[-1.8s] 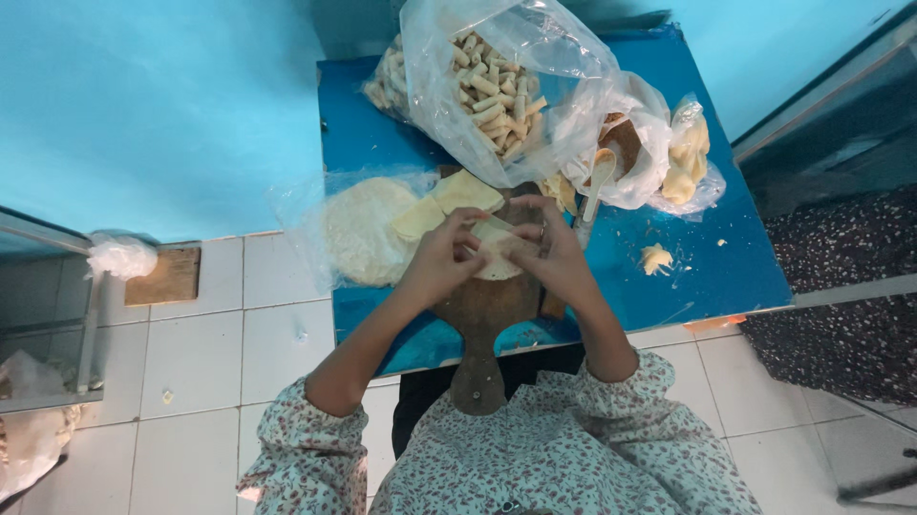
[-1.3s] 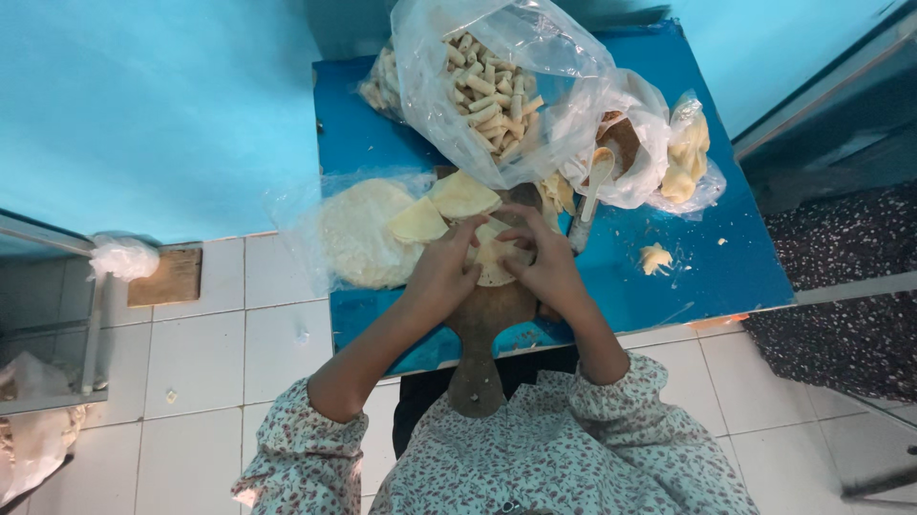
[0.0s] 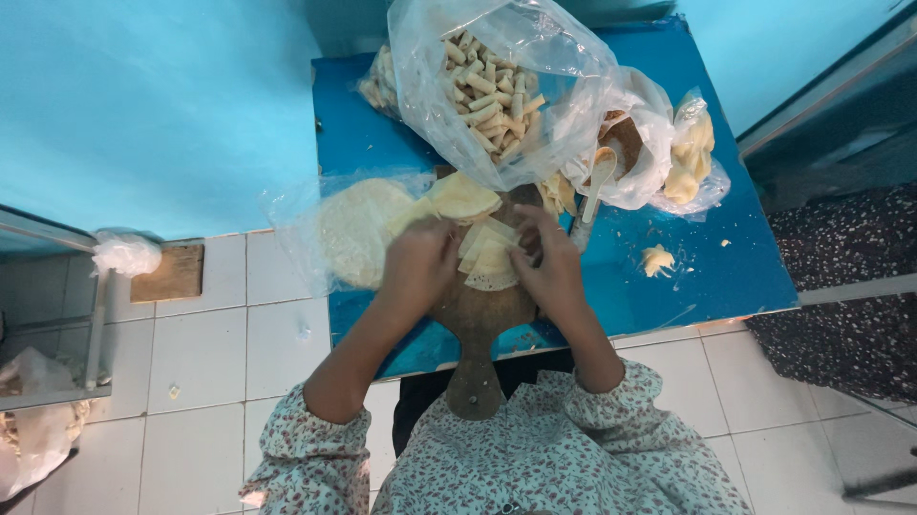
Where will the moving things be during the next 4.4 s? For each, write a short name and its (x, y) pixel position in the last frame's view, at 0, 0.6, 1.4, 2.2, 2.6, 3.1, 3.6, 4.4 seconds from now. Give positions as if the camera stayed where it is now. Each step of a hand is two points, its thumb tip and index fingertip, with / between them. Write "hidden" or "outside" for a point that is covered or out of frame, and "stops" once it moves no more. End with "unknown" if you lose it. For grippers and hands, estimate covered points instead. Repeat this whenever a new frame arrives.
thin wedge-shaped pastry wrapper: (411, 216) (432, 232) (448, 230) (504, 264) (502, 271) (498, 274) (498, 274) hidden
thin wedge-shaped pastry wrapper: hidden hidden hidden (390, 226) (390, 226) (404, 226) (419, 225) (504, 264)
left hand: (454, 241)/(451, 233) (428, 224)/(426, 220) (418, 199)/(417, 199) (493, 272)/(489, 251) (493, 282)/(491, 243) (407, 236)/(392, 222) (414, 208)/(412, 211) (468, 255)/(476, 234)
right hand: (512, 250)/(518, 209) (519, 254)/(525, 230) (486, 250)/(506, 215) (529, 261)/(538, 231) (525, 271)/(532, 241) (526, 263)/(542, 233) (514, 270)/(530, 246) (551, 256)/(573, 236)

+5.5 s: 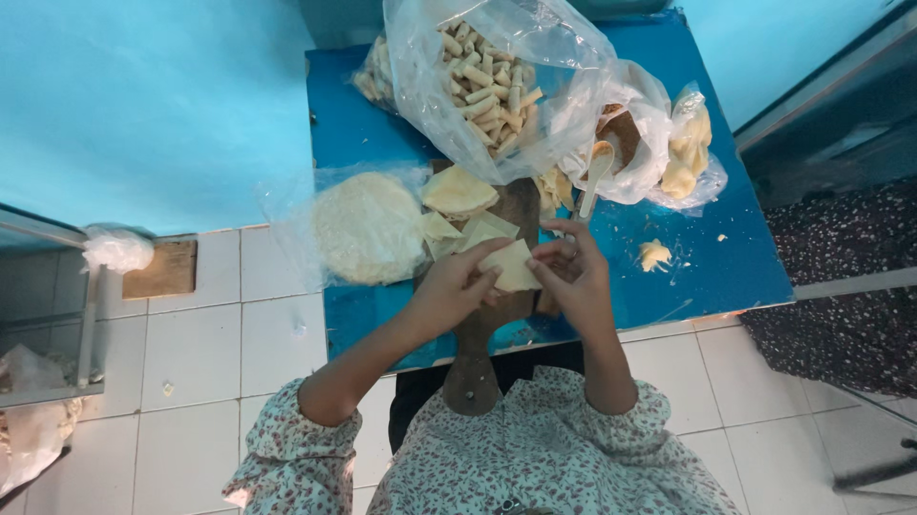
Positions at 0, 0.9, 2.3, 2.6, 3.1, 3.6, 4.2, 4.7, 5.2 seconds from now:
thin wedge-shaped pastry wrapper: (510, 266) (504, 280) (500, 287) (500, 287) (500, 287) hidden hidden hidden hidden
thin wedge-shaped pastry wrapper: (438, 233) (438, 233) (452, 238) (487, 260) (492, 255) (508, 277) (513, 273) (511, 289) (511, 293)
left hand: (499, 272)/(511, 244) (492, 285)/(493, 261) (444, 235)/(444, 228) (463, 255)/(460, 246) (479, 265)/(478, 230) (488, 291)/(499, 244) (495, 276)/(509, 258) (495, 306)/(499, 256) (490, 275)/(471, 239)
right hand: (529, 264)/(545, 224) (514, 276)/(523, 235) (556, 268)/(578, 246) (478, 279)/(495, 244) (521, 256)/(534, 233) (527, 280)/(550, 245) (542, 268)/(564, 230) (524, 294)/(540, 245) (617, 274)/(620, 249)

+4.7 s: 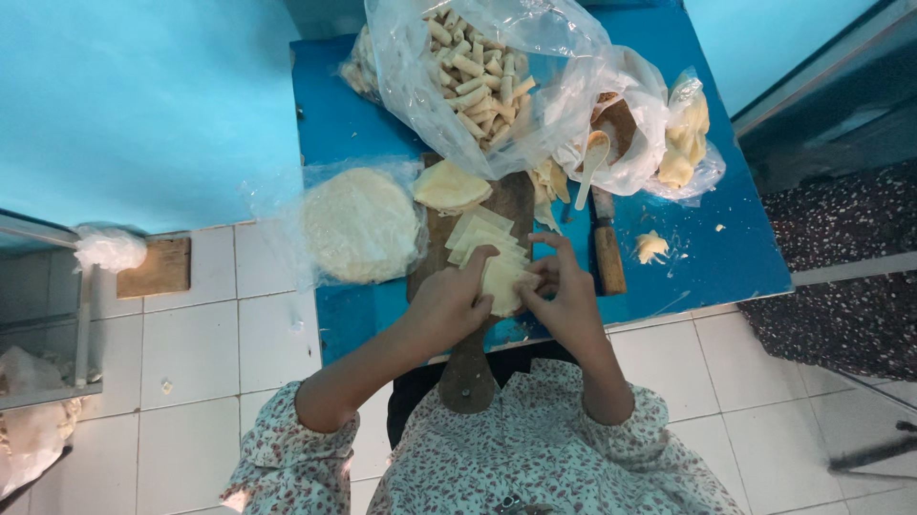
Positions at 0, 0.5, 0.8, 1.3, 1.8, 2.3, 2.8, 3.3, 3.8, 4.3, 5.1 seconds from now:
left hand: (490, 299)/(493, 248) (484, 268)/(465, 231) (475, 253)/(462, 227) (472, 250)/(460, 229) (482, 272)/(475, 213) (491, 284)/(482, 215) (487, 289)/(478, 214) (487, 288)/(475, 212) (488, 290)/(475, 212) (491, 288)/(478, 209) (497, 286)/(485, 207)
right hand: (519, 286)/(535, 237) (613, 265)/(616, 239) (671, 282)/(661, 253) (674, 288)/(658, 257) (594, 285)/(567, 262) (534, 286)/(507, 259) (674, 280)/(672, 255) (691, 275)/(685, 264) (685, 284)/(672, 263) (630, 277)/(621, 257) (540, 278)/(528, 260)

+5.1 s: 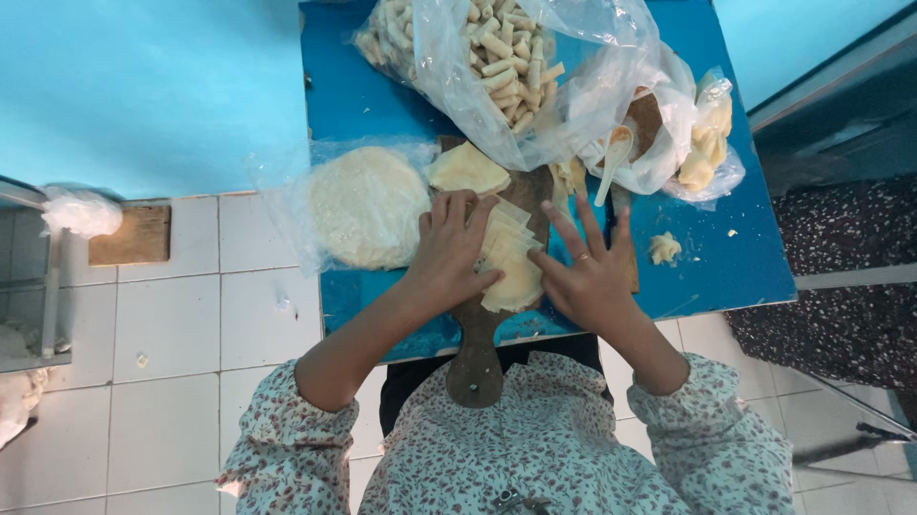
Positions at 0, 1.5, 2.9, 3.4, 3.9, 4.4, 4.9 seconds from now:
thin wedge-shaped pastry wrapper: (513, 280) (513, 280) (515, 282) (525, 279) (539, 297) (512, 281) (511, 291)
left hand: (499, 278)/(494, 197) (498, 271)/(493, 197) (496, 270)/(493, 199) (495, 268)/(493, 199) (533, 298)/(510, 235) (489, 296)/(482, 235) (497, 315)/(481, 252)
right hand: (543, 273)/(532, 253) (543, 263)/(520, 251) (541, 279)/(557, 245) (555, 276)/(572, 244) (556, 292)/(574, 257) (539, 280)/(556, 257) (539, 283)/(556, 259)

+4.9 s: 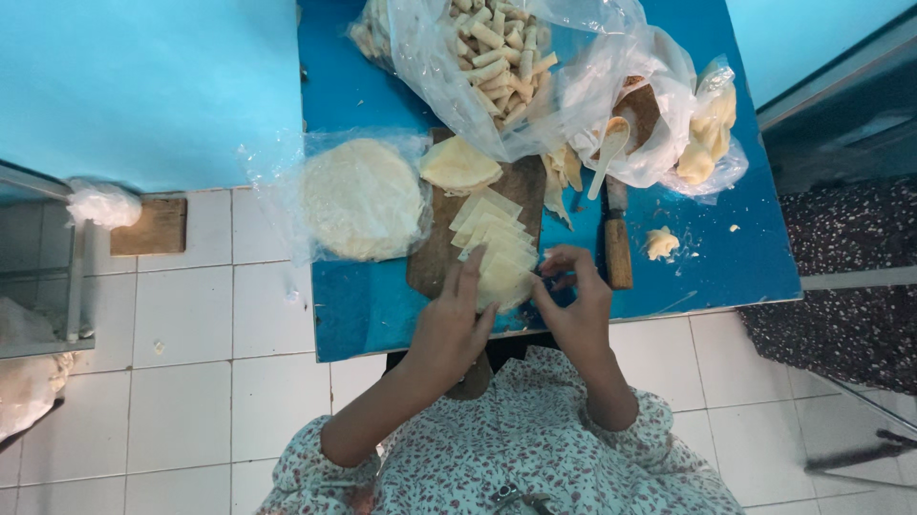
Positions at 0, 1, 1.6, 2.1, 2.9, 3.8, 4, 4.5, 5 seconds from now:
left hand: (491, 308)/(475, 245) (475, 283)/(470, 239) (473, 287)/(468, 240) (475, 269)/(474, 233) (476, 245)/(470, 219) (480, 248)/(472, 223) stops
right hand: (535, 277)/(552, 253) (530, 265)/(559, 239) (537, 273)/(563, 243) (522, 249)/(534, 220) (531, 212)/(489, 183) (524, 209)/(486, 186) (534, 205)/(500, 185) (530, 214)/(492, 196) (531, 221)/(493, 200)

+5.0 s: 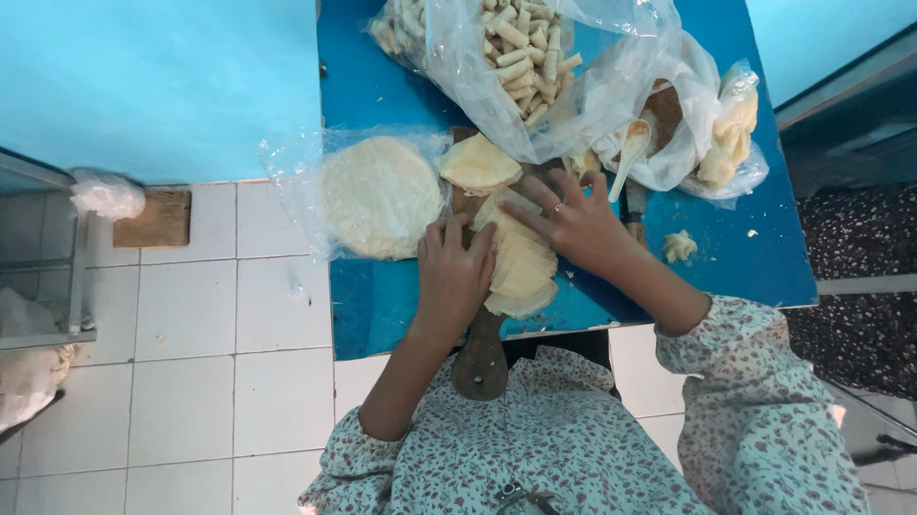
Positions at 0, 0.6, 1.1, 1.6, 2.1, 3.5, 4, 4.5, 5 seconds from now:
white plastic spoon: (630, 152) (630, 152) (630, 152) (630, 152) (630, 152) (661, 116) (665, 125) (672, 150) (583, 259)
left hand: (491, 249)/(491, 225) (485, 260)/(493, 227) (487, 257)/(492, 229) (499, 257)/(493, 230) (496, 257)/(491, 230) (489, 253)/(474, 217) (493, 255)/(479, 218) (491, 306)/(476, 292) (493, 310)/(477, 297)
right hand: (543, 222)/(506, 199) (544, 238)/(506, 221) (566, 235)/(526, 221) (560, 243)/(517, 234) (555, 254)/(516, 235) (659, 140)/(667, 110) (679, 125)/(697, 101) (707, 153)/(738, 129) (621, 256)/(642, 229)

